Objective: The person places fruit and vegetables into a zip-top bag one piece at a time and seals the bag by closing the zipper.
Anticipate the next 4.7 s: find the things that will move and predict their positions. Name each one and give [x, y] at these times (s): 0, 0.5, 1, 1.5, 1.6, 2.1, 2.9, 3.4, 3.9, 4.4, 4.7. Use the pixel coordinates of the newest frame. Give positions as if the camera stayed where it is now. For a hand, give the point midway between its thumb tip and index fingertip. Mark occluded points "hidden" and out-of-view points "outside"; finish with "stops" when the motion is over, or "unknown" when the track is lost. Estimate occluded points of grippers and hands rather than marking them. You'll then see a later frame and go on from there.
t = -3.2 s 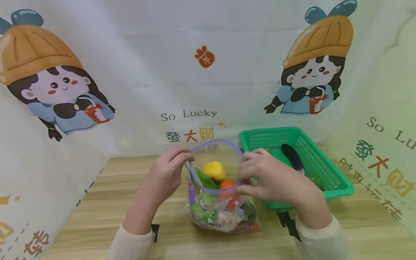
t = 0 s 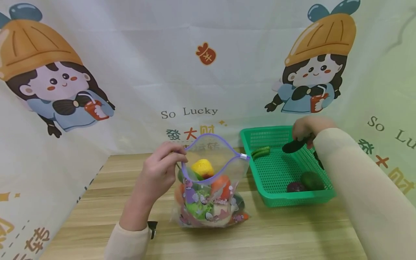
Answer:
clear zip-top bag with purple zipper: [212, 185] [212, 185] [212, 185] [213, 185] [213, 185] [212, 186] [220, 183] [223, 189] [220, 195] [221, 201] [220, 206]
long dark purple eggplant: [279, 137] [260, 108] [230, 117] [229, 165] [228, 167] [210, 168] [219, 170] [225, 181] [222, 189] [224, 192] [223, 186]
left hand: [178, 155] [178, 155] [177, 155] [178, 155] [178, 155] [178, 155] [177, 154] [186, 164] [188, 162] [191, 163] [192, 161]

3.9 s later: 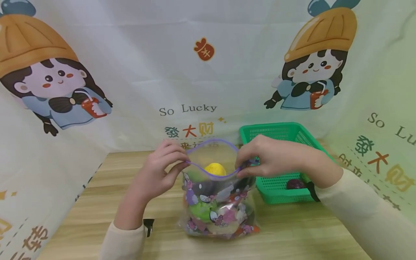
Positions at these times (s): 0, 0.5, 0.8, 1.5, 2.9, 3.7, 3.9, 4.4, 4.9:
clear zip-top bag with purple zipper: [218, 193] [220, 199] [218, 204] [215, 204] hidden [222, 203] [223, 195] [214, 176] [215, 170]
long dark purple eggplant: [221, 187] [222, 190] [221, 184] [220, 170] hidden hidden hidden hidden hidden

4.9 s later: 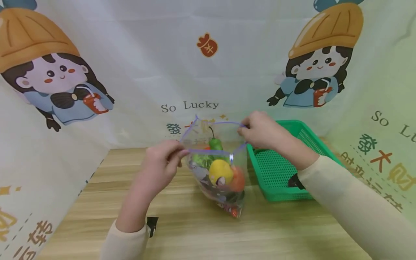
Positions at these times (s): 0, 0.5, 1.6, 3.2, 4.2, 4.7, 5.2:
clear zip-top bag with purple zipper: [217, 168] [222, 180] stops
round dark green avocado: hidden hidden [315, 176] [234, 139] [246, 170] stops
right hand: [234, 134] [247, 142] [290, 169] [223, 138] [230, 165] [231, 161] [259, 137]

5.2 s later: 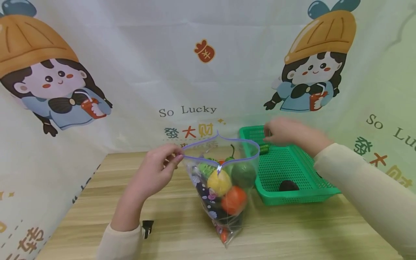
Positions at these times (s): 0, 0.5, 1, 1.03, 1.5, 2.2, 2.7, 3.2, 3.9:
purple onion: [289, 186] [289, 186] [289, 184] [290, 184] [276, 158] [221, 140] [212, 150] [213, 153] [216, 158]
right hand: [256, 141] [271, 178] [279, 189] [279, 188] [261, 159] [210, 143] [209, 153] [216, 153] [212, 160]

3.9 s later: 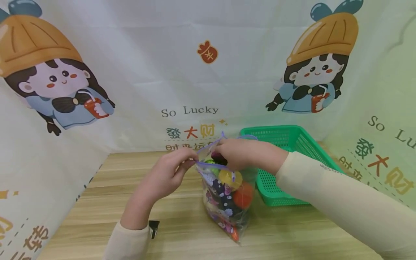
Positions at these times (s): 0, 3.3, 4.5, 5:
long green chili pepper: hidden [262, 154] [234, 140] [221, 168]
right hand: [214, 160] [262, 159] [232, 142] [222, 159]

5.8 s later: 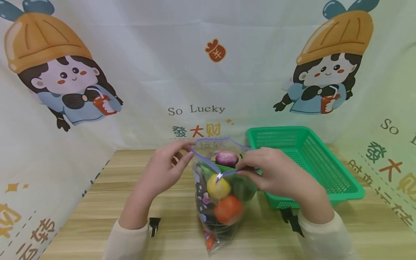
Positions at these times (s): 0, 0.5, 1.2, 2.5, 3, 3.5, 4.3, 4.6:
clear zip-top bag with purple zipper: [222, 194] [217, 194] [207, 188] [221, 198] [220, 224] [227, 220] [225, 213] [226, 209]
round dark green avocado: [244, 187] [234, 197] [206, 199] [226, 206] [213, 234] [214, 229] [219, 219] [216, 212]
purple onion: [227, 159] [228, 161] [235, 181] [238, 172] [244, 192] [251, 215] hidden hidden
long green chili pepper: [224, 169] [216, 164] [220, 173] [220, 176] [226, 223] [229, 219] hidden hidden
left hand: [191, 149] [197, 181] [182, 150] [171, 187] [182, 192] [188, 183] [180, 175] [200, 178]
right hand: [231, 173] [217, 176] [242, 183] [245, 150] [200, 185] [188, 182] [214, 186] [211, 179]

